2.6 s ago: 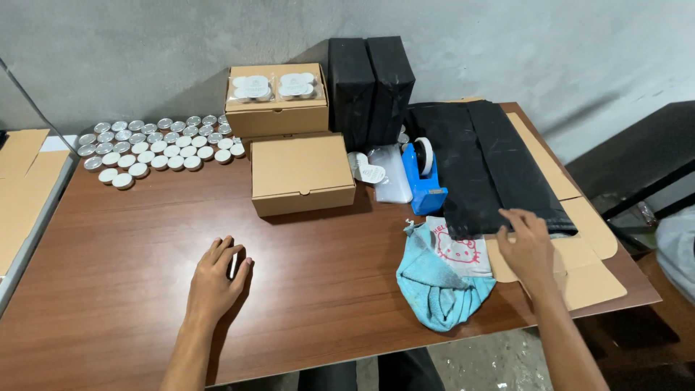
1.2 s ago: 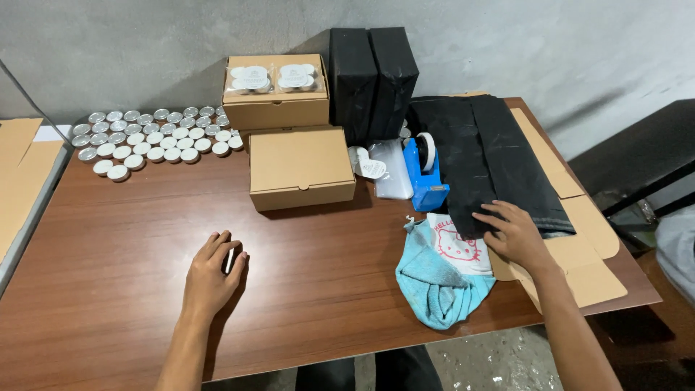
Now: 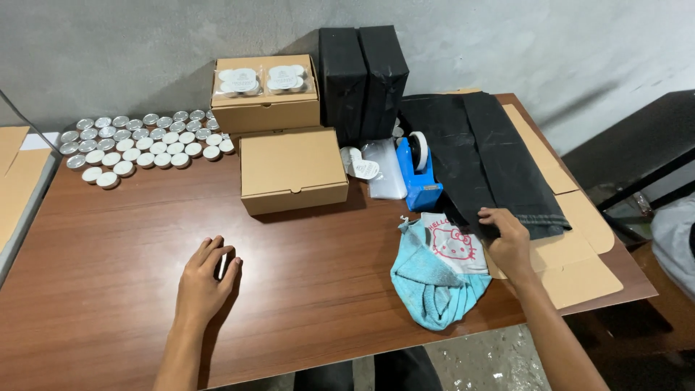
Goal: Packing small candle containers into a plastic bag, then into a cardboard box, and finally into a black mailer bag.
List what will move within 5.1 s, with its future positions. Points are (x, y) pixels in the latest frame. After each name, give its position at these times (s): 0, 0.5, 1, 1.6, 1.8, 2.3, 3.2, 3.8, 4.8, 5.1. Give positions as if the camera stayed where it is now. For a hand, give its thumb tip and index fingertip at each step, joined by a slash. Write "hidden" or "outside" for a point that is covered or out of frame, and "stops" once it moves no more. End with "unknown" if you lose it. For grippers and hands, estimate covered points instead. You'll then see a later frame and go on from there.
black plastic mailer bag: (476, 167) (556, 205) (457, 303) (325, 237) (326, 256) (305, 269) (255, 308) (227, 289) stops
brown cardboard box: (292, 168) (292, 168) (292, 168) (292, 168) (292, 168) (292, 168) (292, 168) (276, 178) (297, 160) (341, 223)
left hand: (236, 263)/(232, 250) (232, 261)/(224, 244) (364, 328)/(344, 240) (246, 246)/(245, 228) (255, 252)/(257, 238) (219, 327)/(209, 252) (259, 283)/(226, 255) (254, 297)/(226, 257) (323, 299)/(292, 293) (316, 291)/(303, 288)
right hand: (501, 230)/(483, 223) (657, 182)/(654, 174) (400, 249)/(401, 240) (438, 252)/(393, 215) (422, 215)/(384, 196) (401, 221)/(398, 220) (358, 276)/(352, 251) (330, 212)/(330, 188) (359, 195)/(343, 127) (406, 241)/(386, 170)

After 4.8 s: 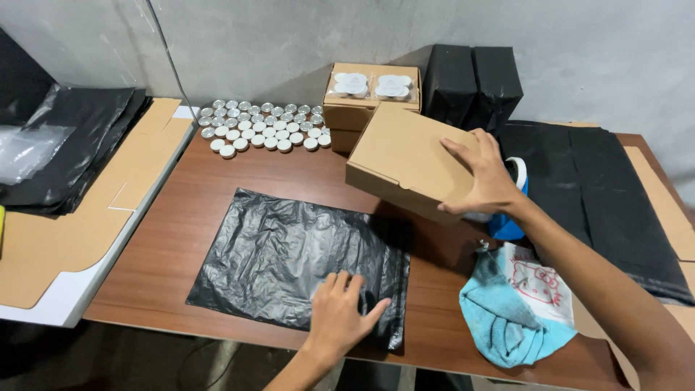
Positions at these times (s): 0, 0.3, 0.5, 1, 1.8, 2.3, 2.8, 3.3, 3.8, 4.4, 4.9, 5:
black plastic mailer bag: (304, 264) (299, 265) (300, 262) (275, 277) (288, 265) (302, 249) (314, 236) (312, 225) (325, 216) (370, 231) (373, 236) (382, 243)
brown cardboard box: (415, 161) (463, 240) (487, 291) (484, 299) (495, 290) (482, 306) (468, 296) (444, 313) (418, 316) (408, 340) (418, 340) (418, 329)
left hand: (387, 299)/(360, 286) (380, 291)/(369, 285) (384, 307)/(368, 300) (359, 302)/(355, 293) (357, 293)/(356, 290) (367, 295)/(366, 290) (378, 290)/(377, 284) (352, 301)/(332, 282) (362, 332)/(337, 304) (356, 359)/(327, 315) (391, 374)/(329, 307) (385, 343)/(341, 311)
right hand: (443, 209)/(441, 141) (485, 264)/(479, 189) (487, 303)/(473, 227) (492, 311)/(478, 234) (485, 329)/(464, 250) (484, 342)/(457, 266) (437, 351)/(445, 271) (418, 237)/(404, 213) (433, 254)/(401, 237) (465, 319)/(440, 285) (430, 364)/(446, 274) (434, 339)/(446, 280)

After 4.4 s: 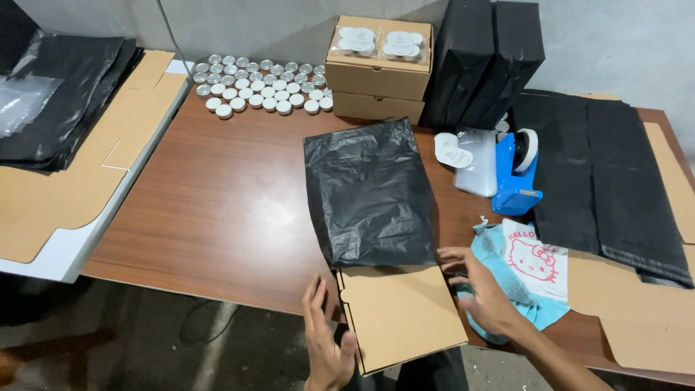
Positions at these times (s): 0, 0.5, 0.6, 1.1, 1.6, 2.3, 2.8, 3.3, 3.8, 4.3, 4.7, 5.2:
black plastic mailer bag: (369, 198) (373, 204) (381, 211) (386, 217) (383, 212) (383, 203) (386, 212) (385, 219) (385, 205) (383, 190) (384, 187) (385, 184)
brown cardboard box: (400, 313) (399, 303) (399, 294) hidden hidden hidden hidden hidden hidden hidden hidden hidden
left hand: (348, 324)/(322, 280) (382, 339)/(324, 272) (378, 309)/(336, 277) (361, 291)/(347, 267) (349, 277)/(358, 223) (348, 239)/(354, 209) (337, 272)/(363, 231) (307, 301)/(330, 282) (324, 263)/(336, 255) (333, 208)/(335, 225) (331, 208)/(310, 195) (378, 234)/(372, 211)
right hand: (460, 290)/(437, 256) (421, 331)/(445, 246) (428, 307)/(444, 251) (444, 281)/(434, 239) (415, 257)/(422, 201) (438, 227)/(422, 195) (443, 269)/(422, 215) (474, 274)/(452, 251) (454, 252)/(439, 246) (454, 215)/(460, 235) (412, 231)/(403, 209) (548, 188)/(552, 189)

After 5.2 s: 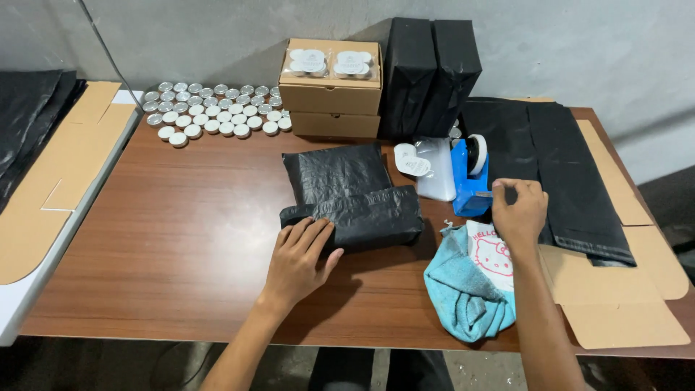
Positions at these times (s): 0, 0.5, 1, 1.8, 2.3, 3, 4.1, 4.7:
left hand: (342, 249)/(333, 227) (341, 248)/(332, 225) (349, 250)/(333, 220) (354, 248)/(334, 216) (354, 250)/(332, 216) (358, 251)/(334, 212) (367, 251)/(344, 210) (368, 256)/(345, 211)
right hand: (498, 186)/(502, 187) (490, 177)/(487, 182) (486, 203)/(480, 207) (480, 208)/(473, 207) (389, 214)/(380, 206) (349, 203)/(344, 195) (354, 207)/(345, 201) (358, 204)/(344, 197)

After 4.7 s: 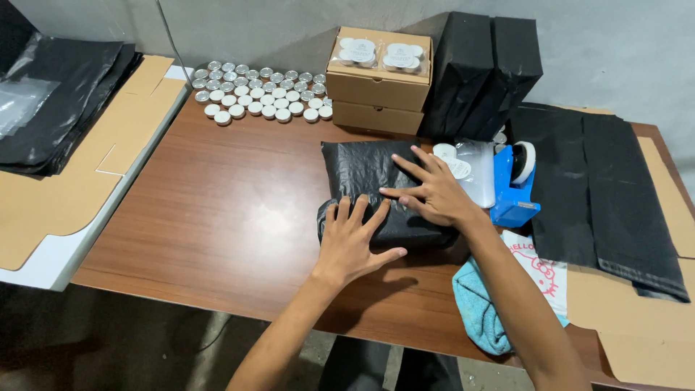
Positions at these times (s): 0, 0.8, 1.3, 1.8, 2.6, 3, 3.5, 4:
black plastic mailer bag: (380, 197) (384, 197) (374, 222) (387, 301) (392, 312) (395, 230) (385, 196) (385, 192)
left hand: (404, 253)/(385, 204) (403, 256)/(386, 205) (347, 289)/(354, 223) (323, 362)/(332, 309) (308, 302)/(326, 293) (344, 233)/(334, 207) (346, 159)/(331, 170) (333, 168)/(331, 168)
right hand: (398, 199)/(383, 191) (407, 176)/(392, 169) (417, 239)/(408, 206) (445, 384)/(428, 330) (465, 342)/(460, 314) (457, 222)/(468, 186) (432, 160)/(423, 169) (435, 176)/(441, 168)

